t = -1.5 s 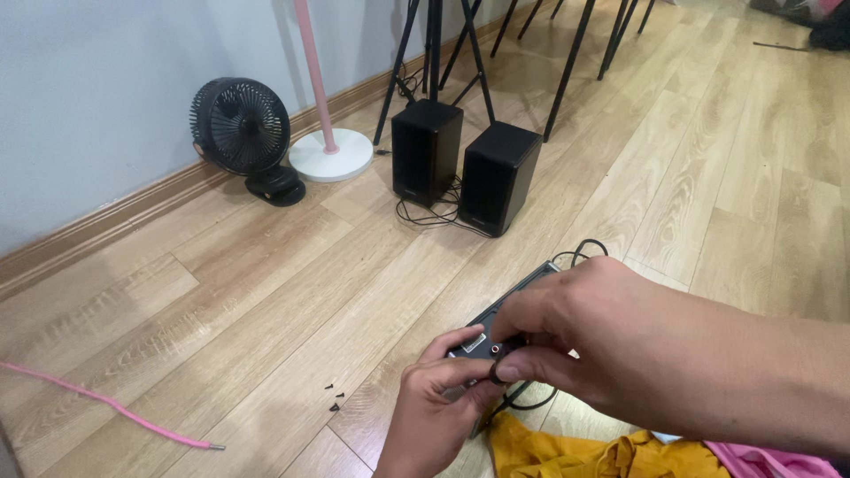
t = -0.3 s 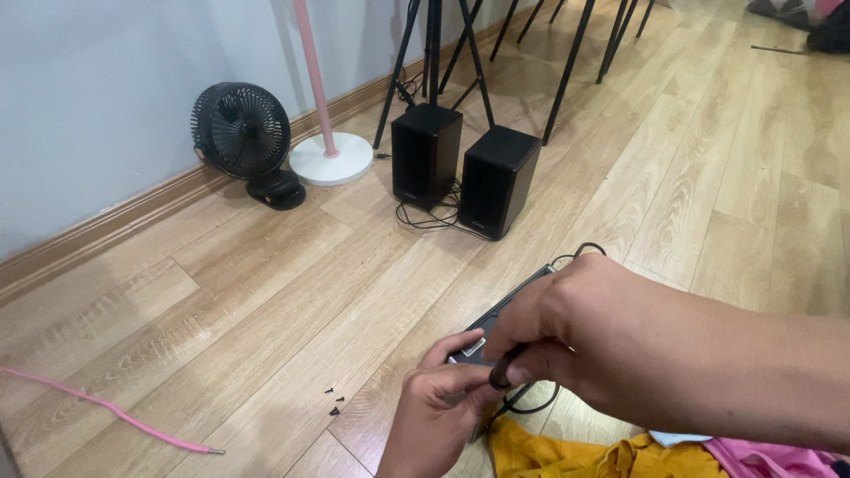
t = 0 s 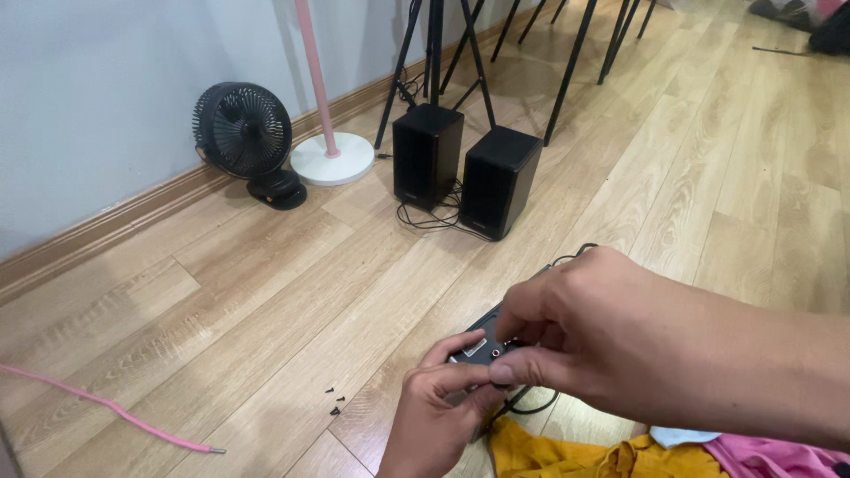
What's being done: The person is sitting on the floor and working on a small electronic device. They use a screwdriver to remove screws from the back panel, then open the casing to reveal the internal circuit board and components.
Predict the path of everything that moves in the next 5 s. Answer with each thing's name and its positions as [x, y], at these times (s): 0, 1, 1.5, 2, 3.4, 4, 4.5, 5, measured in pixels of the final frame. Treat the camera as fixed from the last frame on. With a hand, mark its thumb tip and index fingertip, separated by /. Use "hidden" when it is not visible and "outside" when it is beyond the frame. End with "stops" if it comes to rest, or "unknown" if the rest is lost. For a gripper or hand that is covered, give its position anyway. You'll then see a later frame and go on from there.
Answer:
right hand: [498, 375]/[506, 361] [496, 372]/[517, 370] [507, 369]/[513, 382] [493, 371]/[517, 365] [512, 360]/[509, 368] [497, 370]/[537, 375] [513, 360]/[505, 364] [497, 365]/[520, 358]

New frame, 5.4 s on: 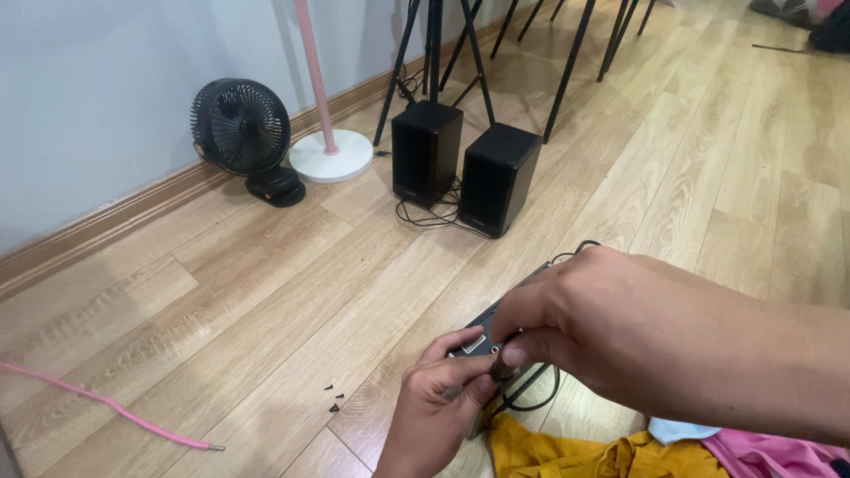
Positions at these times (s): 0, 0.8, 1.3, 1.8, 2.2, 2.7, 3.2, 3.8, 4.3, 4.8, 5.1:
left hand: [495, 375]/[507, 361] [493, 375]/[506, 368] [502, 385]/[501, 381] [492, 384]/[504, 366] [500, 382]/[499, 376] [499, 384]/[498, 377] [491, 382]/[502, 374] [497, 381]/[504, 372] [497, 381]/[508, 367] [503, 391]/[500, 376] [497, 384]/[499, 369]
right hand: [511, 349]/[528, 365] [515, 345]/[510, 348] [499, 358]/[510, 342] [516, 345]/[487, 356] [505, 346]/[497, 349] [502, 353]/[493, 336] [507, 353]/[474, 351] [502, 352]/[493, 357] [510, 353]/[505, 344] [505, 359]/[502, 349] [502, 366]/[497, 351]

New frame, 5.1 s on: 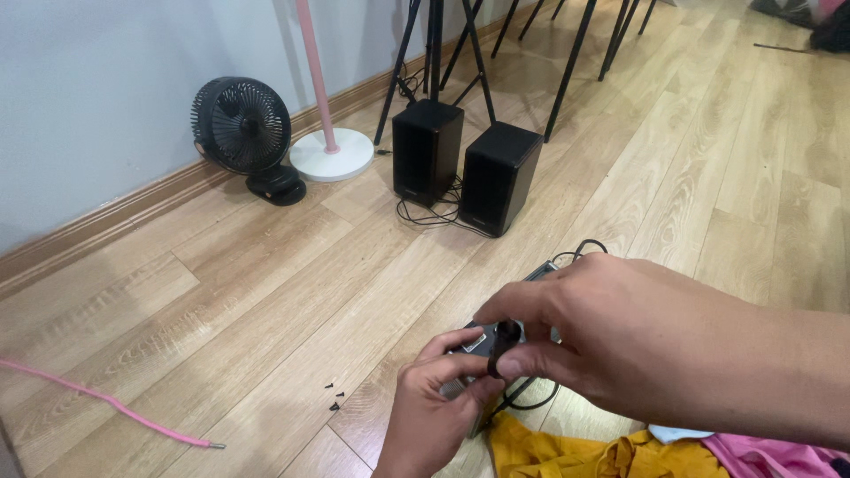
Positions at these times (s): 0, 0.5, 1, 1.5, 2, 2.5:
black-handled screwdriver: [502, 349] [506, 347] [512, 363] [510, 366] [511, 351] [603, 284]
left hand: [498, 382]/[501, 368] [503, 387]/[501, 372] [494, 402]/[485, 369] [512, 389]/[503, 376] [501, 389]/[497, 384] [494, 382]/[495, 370]
right hand: [505, 363]/[499, 349] [498, 364]/[495, 333] [531, 348]/[508, 370] [500, 347]/[549, 358] [583, 317]/[531, 370] [626, 278]/[615, 283]

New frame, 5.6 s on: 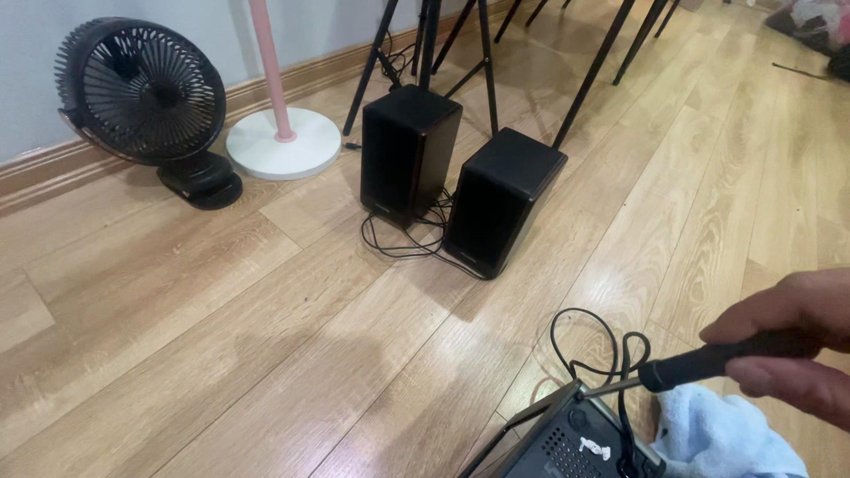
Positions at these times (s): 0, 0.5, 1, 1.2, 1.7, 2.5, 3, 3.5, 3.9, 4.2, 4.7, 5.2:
black-handled screwdriver: [684, 368] [664, 363] [647, 366] [660, 361] [687, 399] [772, 418] [765, 439] [765, 453] [769, 445] [773, 451] [762, 449] [760, 444]
black and silver electronic device: hidden hidden [524, 474] outside outside outside outside outside outside outside outside outside
right hand: [739, 374]/[713, 338] [705, 358]/[694, 342] [659, 327]/[753, 361] [668, 325]/[744, 358] [724, 415]/[755, 410] [816, 421]/[835, 424] [785, 442]/[825, 444] [792, 461]/[815, 453] [799, 457]/[824, 448] [803, 460]/[832, 454] [783, 460]/[821, 457] [790, 455]/[812, 443]

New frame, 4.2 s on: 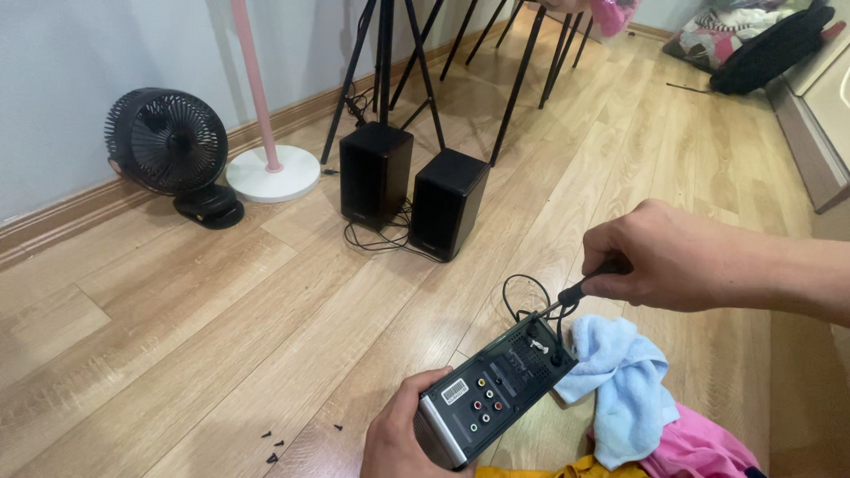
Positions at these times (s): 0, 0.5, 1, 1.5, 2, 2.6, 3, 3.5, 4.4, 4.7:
black and silver electronic device: [497, 389] [497, 390] [496, 388] [495, 389] [496, 389] [492, 383] [484, 378] [494, 383] [496, 383] [501, 386]
left hand: [478, 450]/[453, 372] [478, 455]/[451, 371] [475, 453]/[450, 371] [470, 451]/[450, 372] [475, 448]/[450, 371] [482, 436]/[446, 367] [475, 438]/[436, 365] [483, 443]/[448, 366] stops
right hand: [588, 290]/[602, 286] [582, 294]/[599, 289] [587, 293]/[597, 285] [593, 293]/[603, 288] [599, 302]/[608, 300] [600, 302]/[606, 298] [607, 299]/[604, 301] [604, 301]/[599, 299] [591, 300]/[599, 297] [580, 292]/[587, 296]

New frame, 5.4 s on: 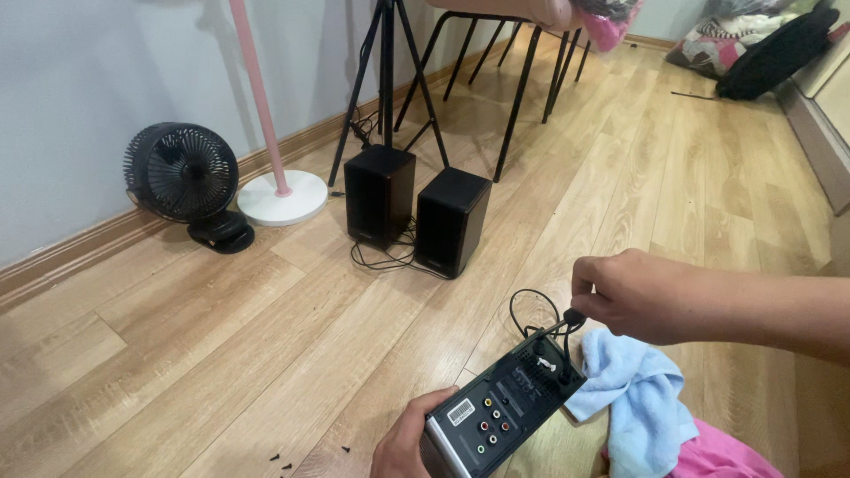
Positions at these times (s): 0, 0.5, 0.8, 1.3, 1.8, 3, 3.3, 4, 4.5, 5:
left hand: [485, 455]/[455, 388] [486, 461]/[456, 389] [491, 464]/[454, 390] [490, 460]/[456, 389] [493, 461]/[455, 388] [497, 468]/[457, 388] stops
right hand: [584, 301]/[589, 308] [583, 335]/[586, 303] [590, 312]/[586, 310] [590, 313]/[597, 315] [607, 325]/[583, 308] [571, 313]/[590, 315] [608, 326]/[587, 307] [583, 308]/[589, 317] stops

